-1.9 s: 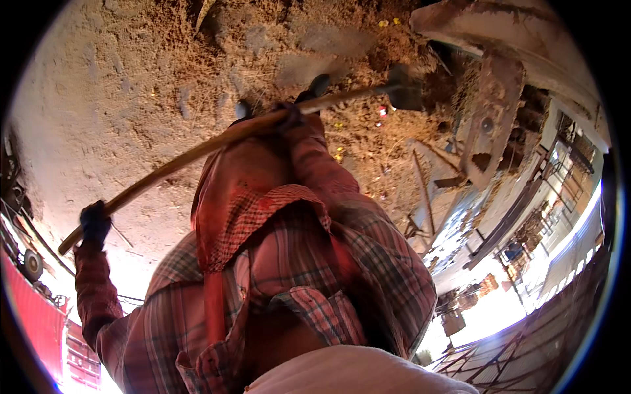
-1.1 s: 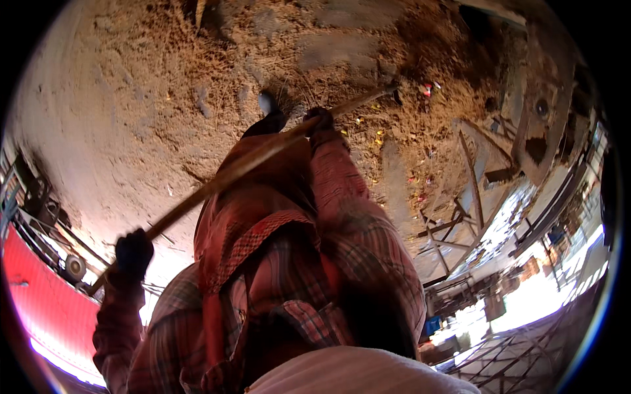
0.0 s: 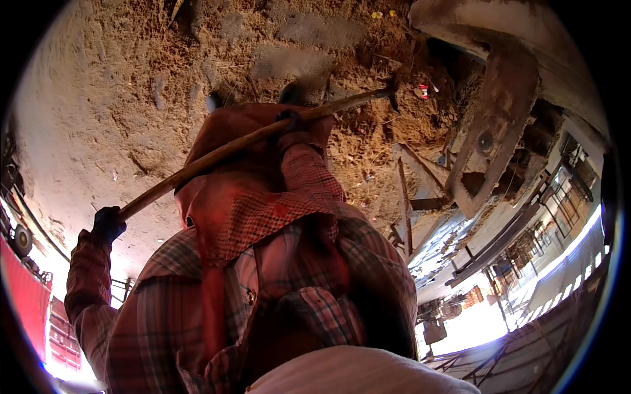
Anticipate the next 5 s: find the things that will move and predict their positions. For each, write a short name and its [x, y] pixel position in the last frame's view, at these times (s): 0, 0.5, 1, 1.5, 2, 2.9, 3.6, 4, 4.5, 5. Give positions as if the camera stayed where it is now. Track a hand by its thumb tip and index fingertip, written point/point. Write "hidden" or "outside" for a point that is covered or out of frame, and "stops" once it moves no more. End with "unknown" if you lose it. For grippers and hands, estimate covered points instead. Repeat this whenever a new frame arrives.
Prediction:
long wooden-handled shovel: [256, 136] [297, 160] [134, 155] [251, 140] [259, 123] [172, 138] [187, 41] [229, 94] [303, 138] [152, 155]
left hand: [121, 225]/[117, 217] [176, 237]/[179, 236] [39, 271]/[36, 266] [126, 236]/[121, 233] [127, 217]/[125, 210] [73, 244]/[72, 241] [48, 150]/[48, 139] [97, 170]/[97, 159] [178, 206]/[171, 203] [32, 241]/[29, 232]
right hand: [316, 92]/[305, 94] [342, 109]/[336, 115] [147, 133]/[145, 135] [302, 97]/[296, 98] [303, 90]/[300, 94] [204, 100]/[198, 107] [259, 12]/[251, 15] [293, 64]/[291, 66] [346, 108]/[339, 110] [140, 145]/[139, 146]

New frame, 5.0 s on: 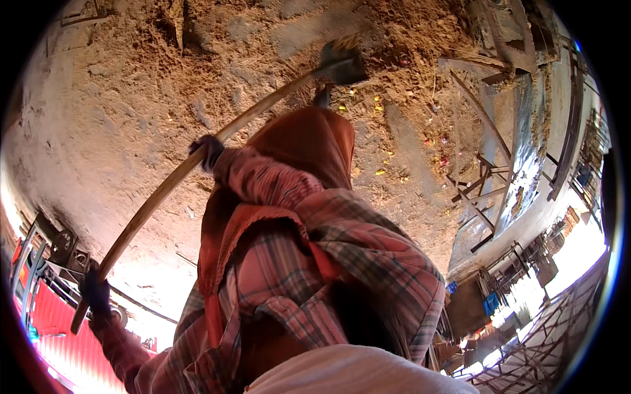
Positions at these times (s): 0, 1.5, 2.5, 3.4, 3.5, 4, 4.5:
long wooden-handled shovel: [217, 140] [329, 210] [358, 216] [396, 197] [392, 195] [414, 158] [345, 194]
left hand: [98, 273]/[91, 262] [292, 331]/[289, 328] [321, 331]/[318, 330] [374, 303]/[369, 303] [367, 307]/[362, 306] [379, 256]/[374, 256] [302, 341]/[300, 338]
right hand: [201, 138]/[200, 139] [320, 206]/[318, 207] [350, 217]/[350, 221] [388, 176]/[388, 179] [384, 176]/[385, 180] [413, 112]/[415, 117] [332, 194]/[330, 198]

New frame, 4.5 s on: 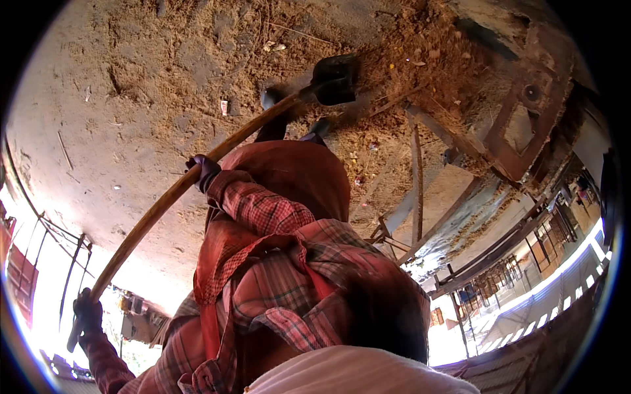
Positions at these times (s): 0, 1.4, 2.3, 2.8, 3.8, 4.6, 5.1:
long wooden-handled shovel: [212, 158] [337, 92] [289, 67] [290, 27] [402, 112] outside outside
left hand: [93, 297]/[92, 293] [127, 224]/[121, 211] [95, 181]/[94, 171] [95, 110]/[94, 103] [404, 84]/[393, 94] unknown
right hand: [200, 149]/[195, 152] [361, 73]/[352, 73] [312, 52]/[312, 56] [327, 19]/[325, 23] [431, 108]/[427, 111] [437, 21]/[437, 24] outside

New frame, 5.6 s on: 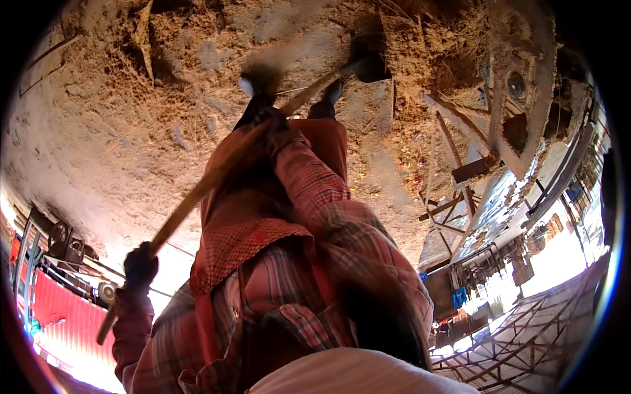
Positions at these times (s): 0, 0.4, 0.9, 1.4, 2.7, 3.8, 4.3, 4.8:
long wooden-handled shovel: [246, 146] [298, 160] [363, 134] [378, 134] [317, 148] [331, 156] [391, 150] [358, 166]
left hand: [152, 258]/[147, 251] [224, 272]/[219, 267] [309, 246]/[306, 243] [307, 234]/[306, 229] [252, 241]/[254, 232] [255, 254]/[251, 253] [341, 238]/[330, 236] [295, 263]/[290, 262]
right hand: [264, 110]/[258, 114] [309, 124]/[305, 129] [368, 92]/[371, 98] [403, 94]/[404, 92] [371, 79]/[365, 81] [346, 121]/[341, 126] [396, 117]/[397, 121] [361, 155]/[357, 150]

